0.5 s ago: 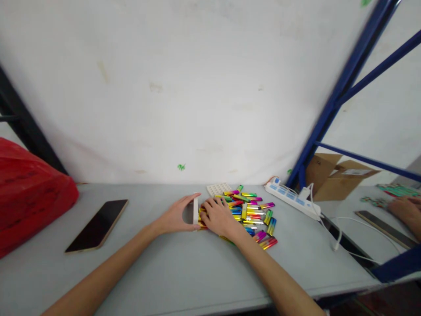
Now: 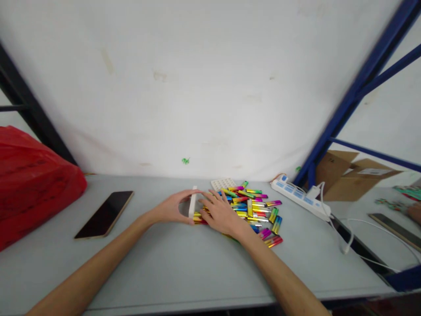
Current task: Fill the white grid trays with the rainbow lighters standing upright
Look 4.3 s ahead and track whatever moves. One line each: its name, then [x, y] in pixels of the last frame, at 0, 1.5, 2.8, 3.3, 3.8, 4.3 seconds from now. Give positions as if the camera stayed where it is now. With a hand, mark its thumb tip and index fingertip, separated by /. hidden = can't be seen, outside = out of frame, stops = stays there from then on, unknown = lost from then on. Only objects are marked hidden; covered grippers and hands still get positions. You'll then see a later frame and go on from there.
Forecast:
white grid tray: [193, 204] [181, 188] [179, 186] stops
white grid tray: [223, 185] [223, 185] [218, 180] [210, 180] [172, 220] [192, 213]
left hand: [195, 224]/[202, 192] [182, 197]/[180, 187] [205, 199]/[206, 193] [208, 193]/[203, 175] [164, 236]/[170, 212] [183, 228]/[187, 208]
right hand: [201, 212]/[198, 205] [200, 201]/[200, 201] [233, 175]/[229, 175] [226, 177]/[224, 178] [241, 200]/[237, 197] [241, 194]/[240, 192]

